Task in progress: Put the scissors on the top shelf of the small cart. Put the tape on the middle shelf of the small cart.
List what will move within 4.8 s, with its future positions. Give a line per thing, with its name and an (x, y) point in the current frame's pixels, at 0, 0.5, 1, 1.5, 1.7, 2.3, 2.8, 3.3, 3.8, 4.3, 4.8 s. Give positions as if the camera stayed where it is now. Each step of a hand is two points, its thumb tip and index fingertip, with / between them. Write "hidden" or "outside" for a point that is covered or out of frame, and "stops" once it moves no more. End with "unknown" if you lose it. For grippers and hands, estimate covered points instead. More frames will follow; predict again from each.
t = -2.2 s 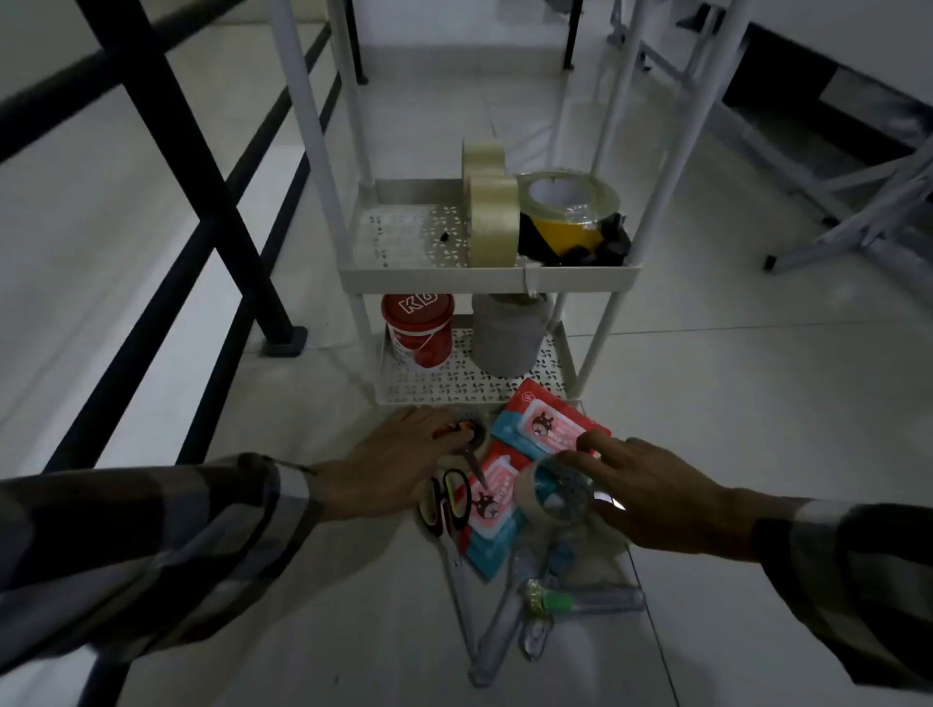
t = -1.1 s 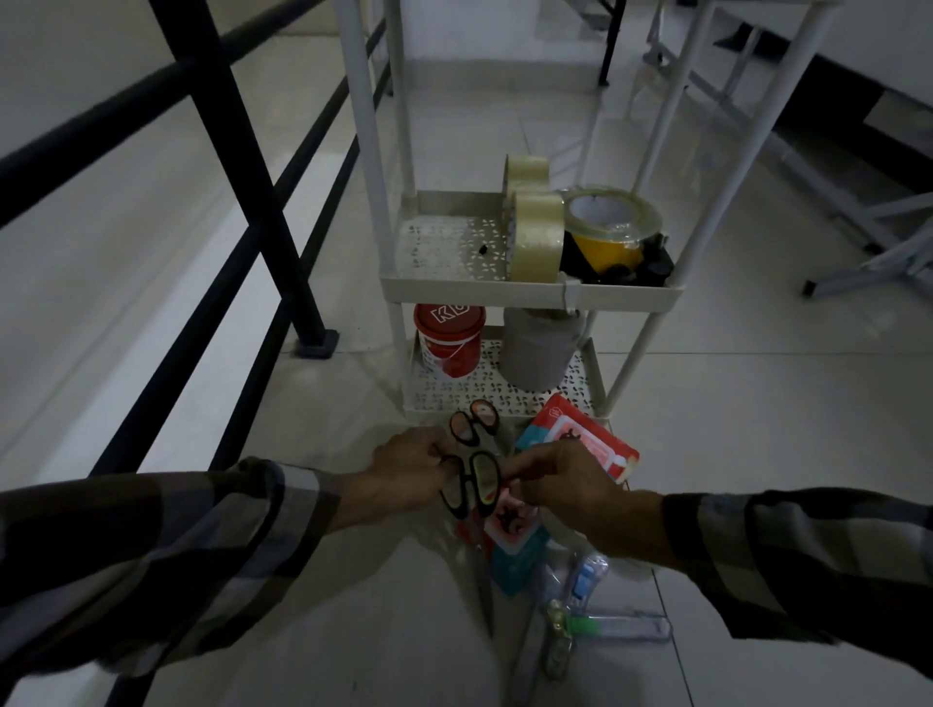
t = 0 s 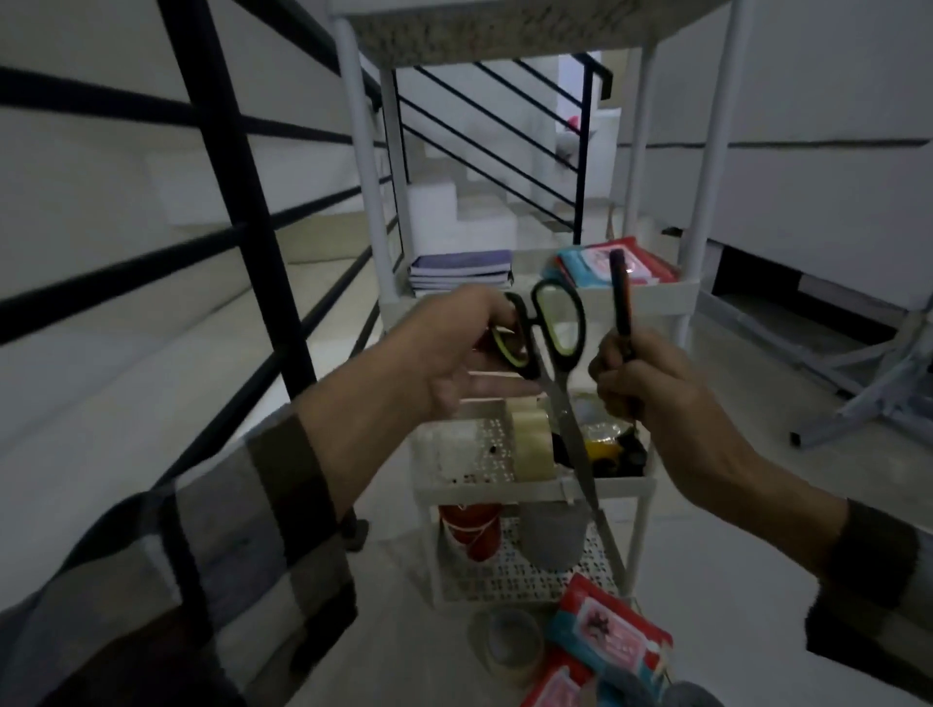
large black and green scissors: (555, 376) (473, 248) (449, 235) (424, 271) (415, 284) hidden hidden hidden hidden hidden hidden
small black and orange scissors: (622, 318) (571, 306) (523, 231) (480, 264) (466, 274) (465, 291) hidden hidden hidden hidden hidden
clear tape roll: (624, 691) (624, 691) (624, 691) (624, 691) (624, 691) (624, 691) (624, 691) (624, 691) (624, 691) (624, 691) outside
whitish clear tape roll: (691, 697) (691, 697) (691, 697) (691, 697) (691, 697) (691, 697) (691, 697) (691, 697) (691, 697) (677, 686) (665, 676)
left hand: (508, 326)/(532, 323) (449, 271)/(461, 251) (420, 259)/(411, 237) (487, 328)/(459, 301) (481, 315)/(458, 292) (470, 313)/(453, 287) (491, 332)/(458, 284) (548, 545)/(539, 463) (561, 705)/(579, 646) outside/(566, 673) (550, 700)/(541, 683)
right hand: (606, 375)/(612, 376) (541, 308)/(546, 258) (513, 266)/(515, 251) (490, 274)/(482, 253) (494, 274)/(480, 255) (479, 280)/(472, 284) (504, 281)/(497, 262) (558, 510)/(543, 449) (630, 702)/(597, 623) outside/(607, 662) outside

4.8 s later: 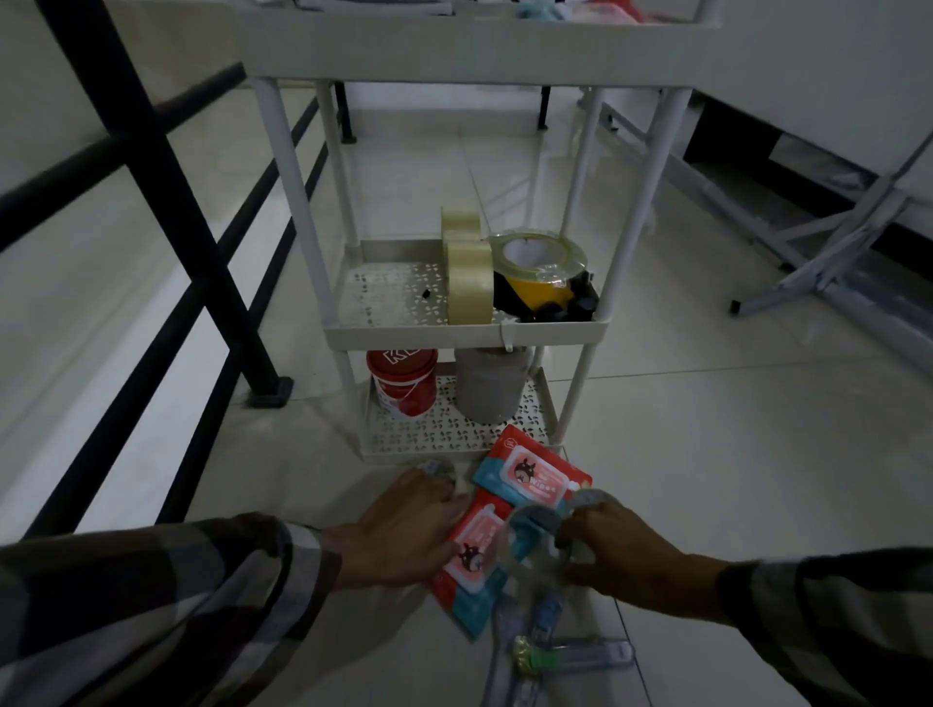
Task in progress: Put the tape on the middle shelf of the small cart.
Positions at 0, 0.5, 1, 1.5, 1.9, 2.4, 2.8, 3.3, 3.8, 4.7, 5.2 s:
yellowish clear tape roll: (433, 475) (459, 385) (399, 293) (385, 290) (396, 294) (394, 294) (394, 294) (396, 293) (400, 293) (390, 294) (392, 296)
clear tape roll: (535, 539) (539, 424) (540, 370) (497, 329) (356, 145) (358, 240) (355, 234) (355, 234) (355, 234) (353, 224) (359, 256)
whitish clear tape roll: (592, 510) (609, 422) (607, 379) (555, 318) hidden hidden hidden (403, 210) (398, 229) (387, 250) (397, 235)
left hand: (472, 533)/(465, 519) (465, 435)/(482, 400) (406, 338)/(427, 317) (415, 332)/(410, 293) (418, 342)/(414, 299) (429, 373)/(418, 304) (434, 374)/(421, 301) (431, 374)/(419, 299) (432, 375)/(419, 302) (416, 350)/(407, 303) (422, 361)/(413, 308)
right hand: (553, 561)/(550, 538) (564, 470)/(570, 440) (562, 424)/(572, 391) (525, 390)/(533, 357) (371, 165)/(412, 159) (318, 201)/(379, 193) (325, 181)/(394, 186) (368, 201)/(375, 186) (360, 209)/(382, 191) (331, 259)/(332, 207) (396, 239)/(381, 217)

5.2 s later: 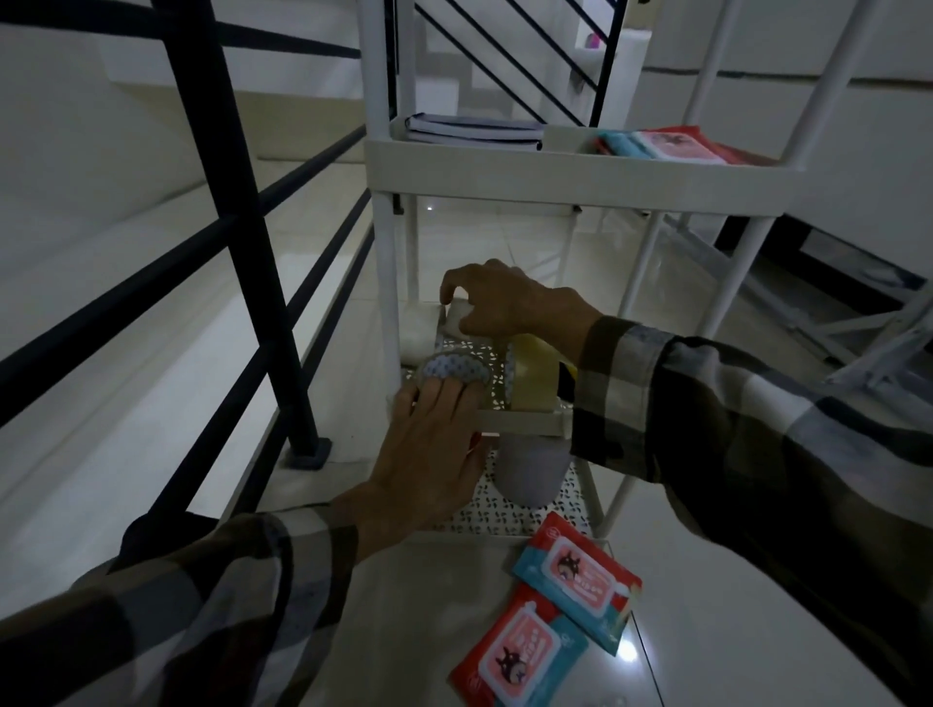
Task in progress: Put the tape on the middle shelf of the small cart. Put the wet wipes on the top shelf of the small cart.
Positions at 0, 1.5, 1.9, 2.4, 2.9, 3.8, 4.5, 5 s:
whitish clear tape roll: (464, 318) (484, 332) stops
red and teal wet wipes pack: (518, 655) (518, 655) (518, 655) (527, 661) (581, 625) (693, 56) (689, 114) (705, 124)
red and teal wet wipes pack: (577, 576) (577, 576) (577, 576) (572, 572) (609, 542) outside (908, 101) (713, 53)
left hand: (478, 444)/(473, 389) (548, 656)/(546, 553) (541, 669)/(544, 590) (534, 671)/(528, 624) (582, 628)/(580, 567) outside (688, 138)/(652, 95) (643, 98)/(651, 95)
right hand: (460, 320)/(447, 299) (641, 653)/(602, 564) (618, 652)/(579, 574) (577, 623)/(564, 558) (653, 590)/(607, 535) outside outside (755, 78)/(782, 22)

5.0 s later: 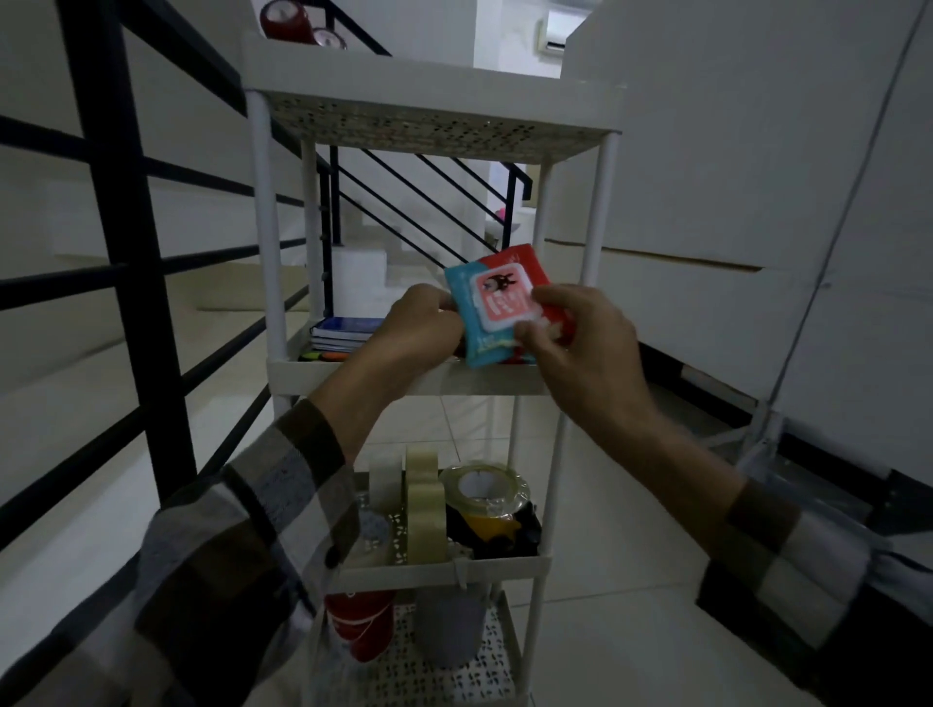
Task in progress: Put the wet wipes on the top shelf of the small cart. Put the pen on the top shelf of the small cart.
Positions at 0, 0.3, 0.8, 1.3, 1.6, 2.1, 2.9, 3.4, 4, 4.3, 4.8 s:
red and teal wet wipes pack: (510, 338) (516, 340) (527, 344) (527, 344) (527, 344) (527, 344) (527, 344) (527, 344) (527, 344) (527, 344) hidden
red and teal wet wipes pack: (504, 300) (511, 309) (523, 320) stops
pen in grey clear case: outside outside outside outside outside outside outside (491, 585) (425, 311) hidden hidden
blue pen in clear case: outside outside outside outside outside outside outside (541, 569) (624, 281) (617, 287) (541, 315)
green pen in clear case: outside outside outside outside outside outside outside (568, 623) (648, 317) (640, 307) (585, 331)
left hand: (469, 322)/(478, 317) (496, 338)/(489, 332) (514, 335)/(481, 313) (528, 327)/(491, 310) (520, 370)/(488, 318) outside outside (472, 558)/(481, 528) (412, 323)/(380, 354) (457, 314)/(414, 320) (461, 308)/(455, 323)
right hand: (522, 323)/(536, 289) (485, 359)/(510, 309) (573, 319)/(544, 334) (574, 297)/(531, 326) (604, 421)/(579, 416) outside outside (570, 595)/(570, 590) (608, 327)/(611, 326) (600, 330)/(598, 322) (544, 351)/(543, 324)

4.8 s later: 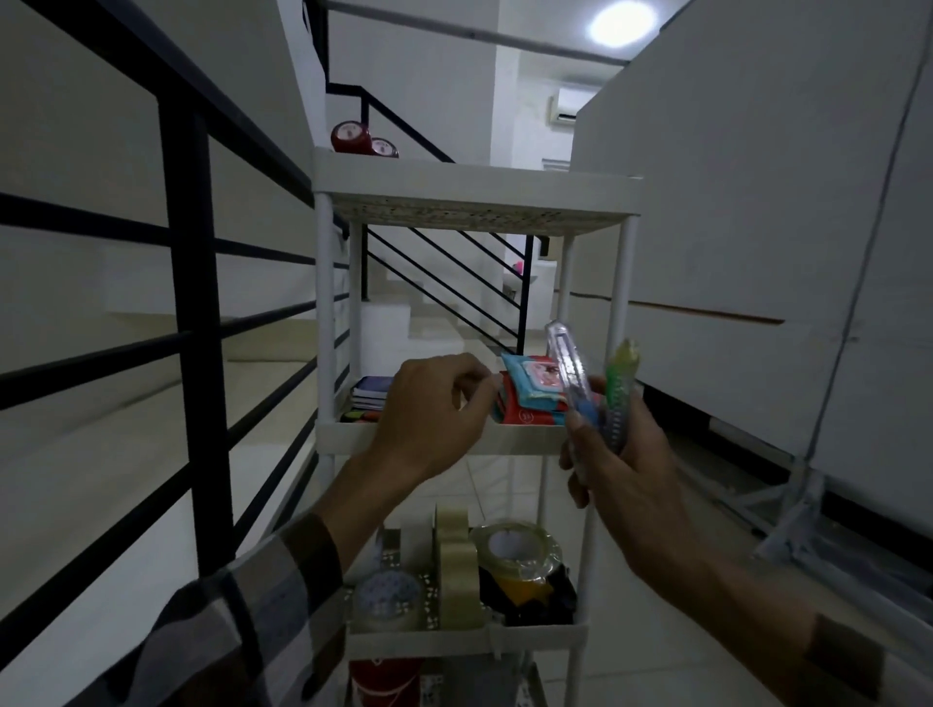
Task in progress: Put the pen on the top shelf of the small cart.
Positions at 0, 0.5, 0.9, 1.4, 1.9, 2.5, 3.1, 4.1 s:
blue pen in clear case: (573, 379) (508, 369) (476, 361) (478, 383) (480, 407) stops
green pen in clear case: (618, 396) (582, 393) (629, 404) (600, 378) (522, 373) (456, 387) (463, 386) (466, 406)
left hand: (498, 373)/(491, 386) (506, 379)/(505, 400) (482, 359)/(455, 367) (505, 405)/(480, 387) (475, 398)/(457, 399) (442, 386)/(448, 390) (451, 395)/(455, 411) (448, 400)/(439, 422)
right hand: (579, 415)/(576, 388) (522, 419)/(548, 366) (580, 413)/(589, 383) (596, 400)/(564, 411) (531, 389)/(532, 355) (460, 405)/(482, 411) (470, 397)/(481, 420) (481, 410)/(485, 426)

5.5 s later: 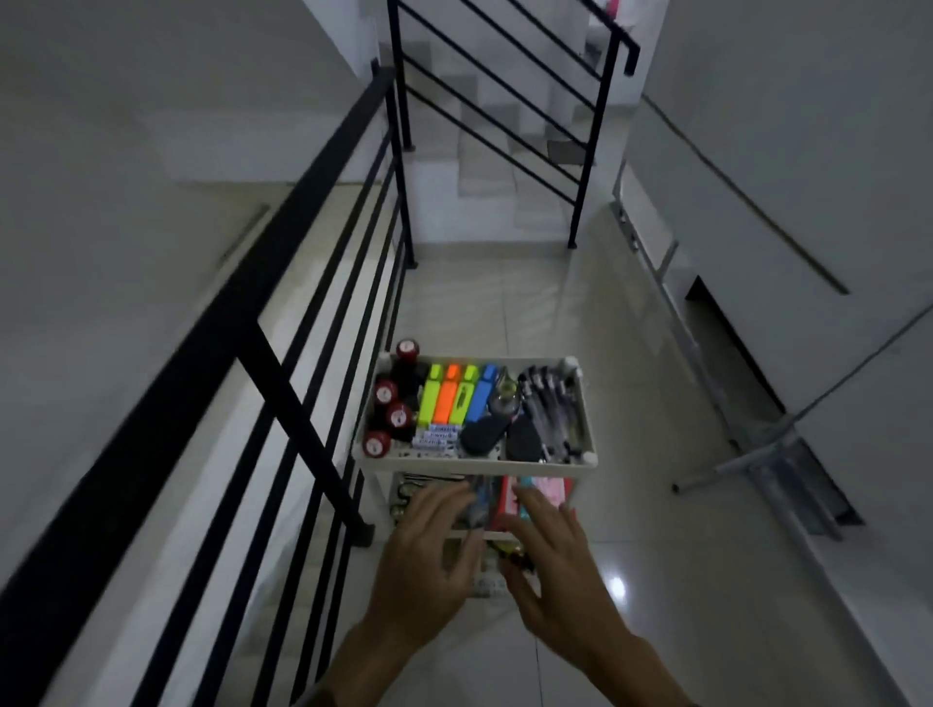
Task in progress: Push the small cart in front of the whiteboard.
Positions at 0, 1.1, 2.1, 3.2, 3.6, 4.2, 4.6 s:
small white tiered cart: (478, 459) (481, 480) (491, 483) (671, 552) (738, 586) (861, 665) (879, 664)
left hand: (478, 525)/(474, 491) (402, 354)/(377, 340) (442, 361)/(420, 348) (707, 423)/(645, 386) (839, 462)/(751, 415) outside outside
right hand: (506, 560)/(499, 512) (536, 400)/(565, 371) (558, 410)/(616, 375) (821, 517)/(913, 485) outside outside outside

